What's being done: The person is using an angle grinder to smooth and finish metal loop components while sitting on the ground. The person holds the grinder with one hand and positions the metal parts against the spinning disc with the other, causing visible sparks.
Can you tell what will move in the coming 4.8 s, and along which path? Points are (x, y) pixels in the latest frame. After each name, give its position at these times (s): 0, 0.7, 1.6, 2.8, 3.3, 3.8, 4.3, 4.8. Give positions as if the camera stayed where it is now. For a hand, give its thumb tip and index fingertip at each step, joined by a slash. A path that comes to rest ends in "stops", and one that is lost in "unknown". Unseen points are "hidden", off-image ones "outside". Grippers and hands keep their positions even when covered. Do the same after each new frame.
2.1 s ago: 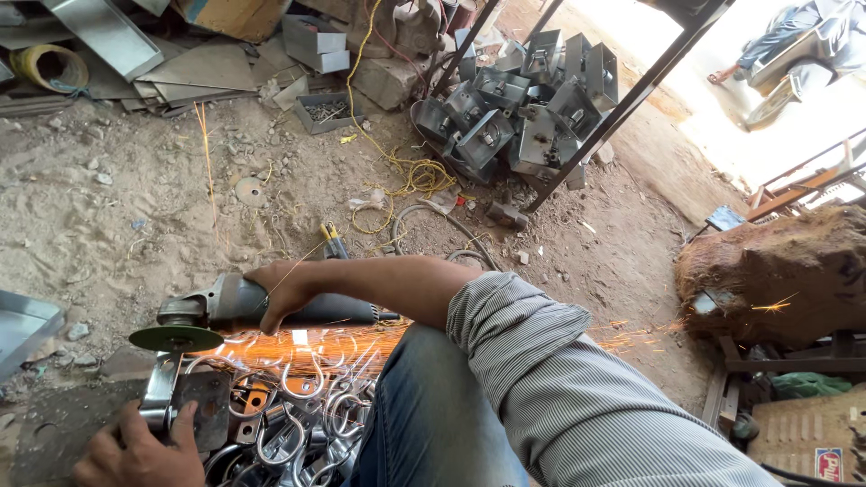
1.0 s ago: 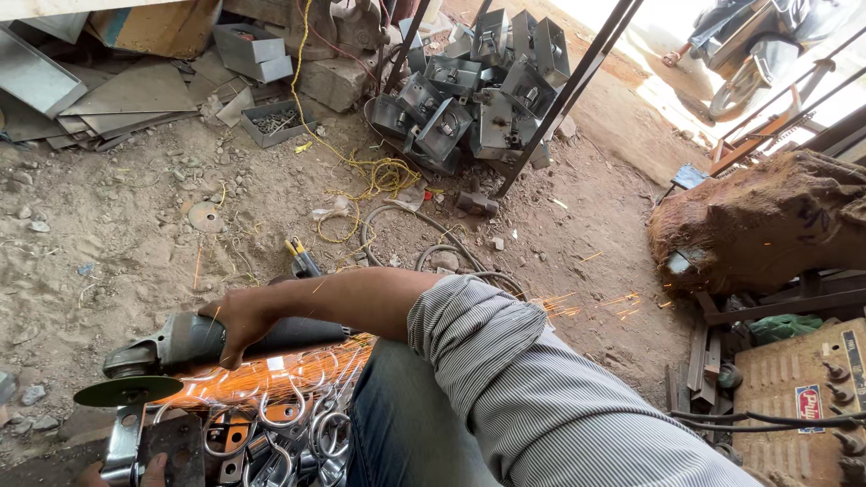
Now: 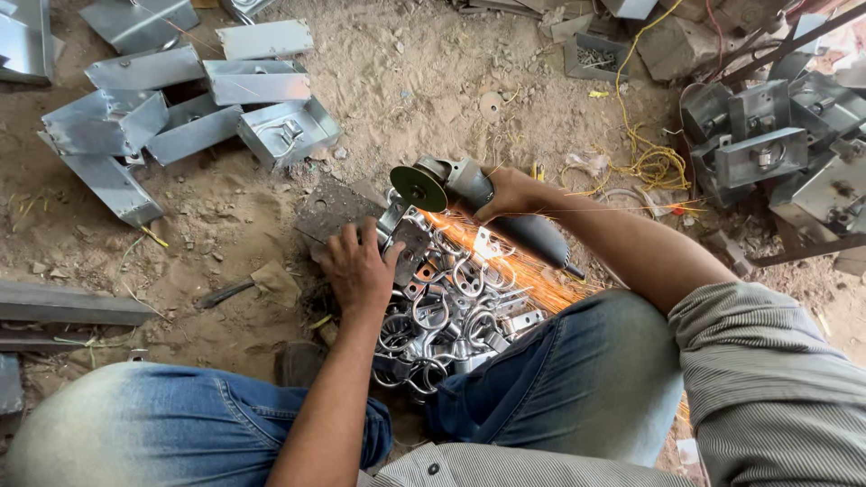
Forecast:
right hand: (478, 221)/(482, 178) (472, 217)/(474, 181) (479, 220)/(482, 180) (479, 223)/(480, 185) (492, 232)/(487, 193) (486, 228)/(487, 188) (474, 219)/(474, 180) (473, 215)/(474, 182)

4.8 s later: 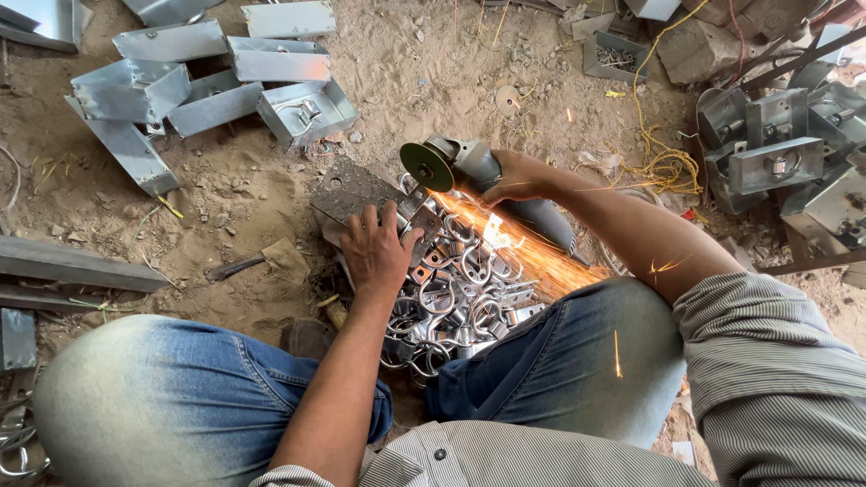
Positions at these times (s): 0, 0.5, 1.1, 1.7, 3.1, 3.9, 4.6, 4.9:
angle grinder with green disc: (494, 181) (519, 198) (491, 190) stops
left hand: (421, 234)/(388, 204) (411, 235)/(381, 215) (399, 228)/(381, 223) (403, 228)/(384, 225) (395, 232)/(390, 214) (398, 236)/(374, 209) stops
right hand: (487, 203)/(489, 170) (510, 217)/(513, 180) (485, 208)/(488, 171) (487, 210)/(487, 176) (489, 211)/(492, 174) (494, 220)/(495, 185) (490, 216)/(486, 182) (490, 217)/(487, 181)

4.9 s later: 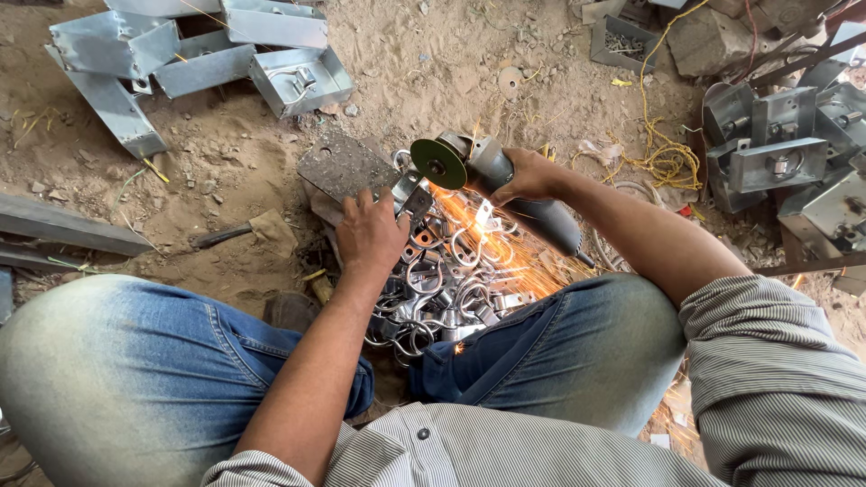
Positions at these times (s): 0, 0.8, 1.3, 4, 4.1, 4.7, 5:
angle grinder with green disc: (501, 181) (498, 177) (503, 179) (457, 164) (457, 157) (448, 159) (468, 164)
shiny metal loop with hinged strap: (399, 196) (407, 200) (408, 197) hidden hidden (362, 192) (371, 189)
right hand: (496, 204)/(495, 167) (494, 197)/(500, 160) (499, 199)/(503, 161) (455, 188)/(454, 146) (456, 187)/(455, 141) (440, 181)/(451, 139) (464, 185)/(467, 149)

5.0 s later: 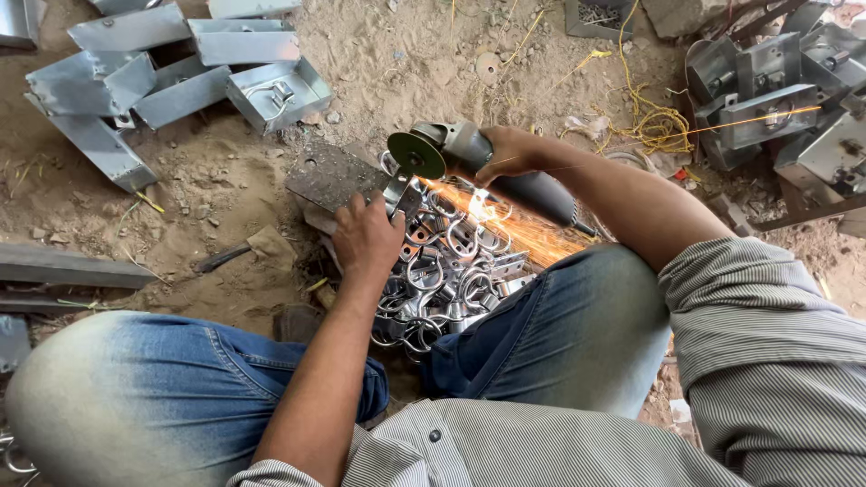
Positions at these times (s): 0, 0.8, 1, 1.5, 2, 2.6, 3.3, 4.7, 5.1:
angle grinder with green disc: (482, 162) (497, 164) (498, 162) (496, 160) (505, 164) (496, 158) (486, 147) (594, 99) (594, 105)
shiny metal loop with hinged strap: (391, 198) (401, 195) (403, 194) (403, 193) (404, 194) (406, 192) (406, 192) (320, 169) (204, 229)
left hand: (401, 217)/(375, 198) (411, 213)/(388, 197) (412, 214)/(388, 194) (412, 215)/(387, 195) (415, 215)/(390, 195) (415, 213)/(390, 194) (416, 213)/(391, 191) (305, 210)/(302, 162) (221, 247)/(185, 230)
right hand: (480, 184)/(479, 147) (497, 185)/(497, 150) (496, 184)/(497, 146) (494, 182)/(491, 144) (504, 187)/(505, 150) (495, 180)/(491, 145) (488, 171)/(484, 137) (578, 100)/(589, 81) (572, 110)/(591, 84)

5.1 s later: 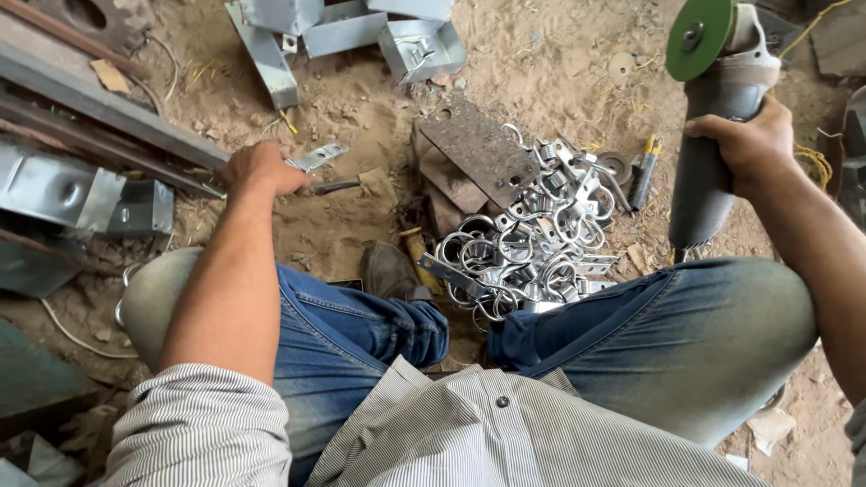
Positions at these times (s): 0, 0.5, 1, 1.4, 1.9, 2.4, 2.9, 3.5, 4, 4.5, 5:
angle grinder with green disc: (717, 124) (699, 126) (734, 135) (709, 125) (687, 132) (691, 136) (707, 153) (706, 148) (703, 150) (698, 153) (692, 154)
shiny metal loop with hinged strap: (298, 165) (194, 77) hidden hidden hidden hidden hidden hidden hidden hidden hidden
shiny metal loop with hinged strap: hidden hidden hidden hidden hidden (460, 251) (496, 252) (472, 174) (471, 168) (478, 164) (465, 169)
left hand: (309, 186)/(281, 162) (203, 132)/(185, 86) (242, 262)/(217, 253) (410, 175)/(387, 163) (478, 283)/(453, 242) (484, 267)/(480, 243) (524, 269)/(505, 260) (421, 163)/(436, 175) (448, 189)/(416, 177) (483, 186)/(478, 193) (329, 95)/(322, 91)
right hand: (691, 125)/(719, 102) (682, 134)/(702, 108) (709, 137)/(723, 140) (685, 140)/(731, 118) (671, 141)/(707, 115) (676, 146)/(714, 119) (682, 160)/(715, 141) (680, 159)/(714, 138) (678, 162)/(713, 140) (674, 165)/(707, 140) (667, 165)/(701, 139)

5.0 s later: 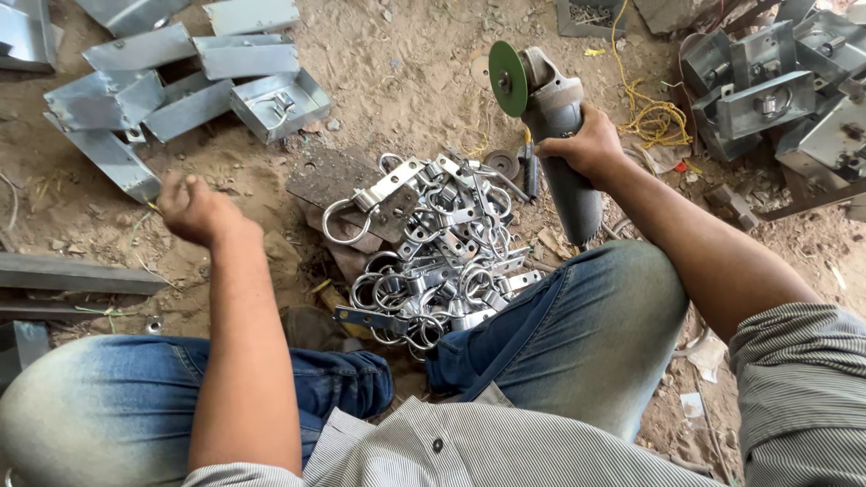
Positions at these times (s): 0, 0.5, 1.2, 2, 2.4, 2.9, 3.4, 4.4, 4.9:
angle grinder with green disc: (558, 135) (549, 141) (518, 145) (479, 173) stops
left hand: (203, 168)/(194, 165) (384, 218)/(352, 181) (385, 201)/(361, 184) (386, 207)/(360, 190) stops
right hand: (540, 151)/(562, 120) (537, 158)/(562, 124) (508, 165)/(517, 126) (478, 190)/(477, 157) (477, 191)/(476, 160) (474, 195)/(475, 161) (476, 193)/(476, 160) (472, 195)/(477, 156) (472, 194)/(481, 155)

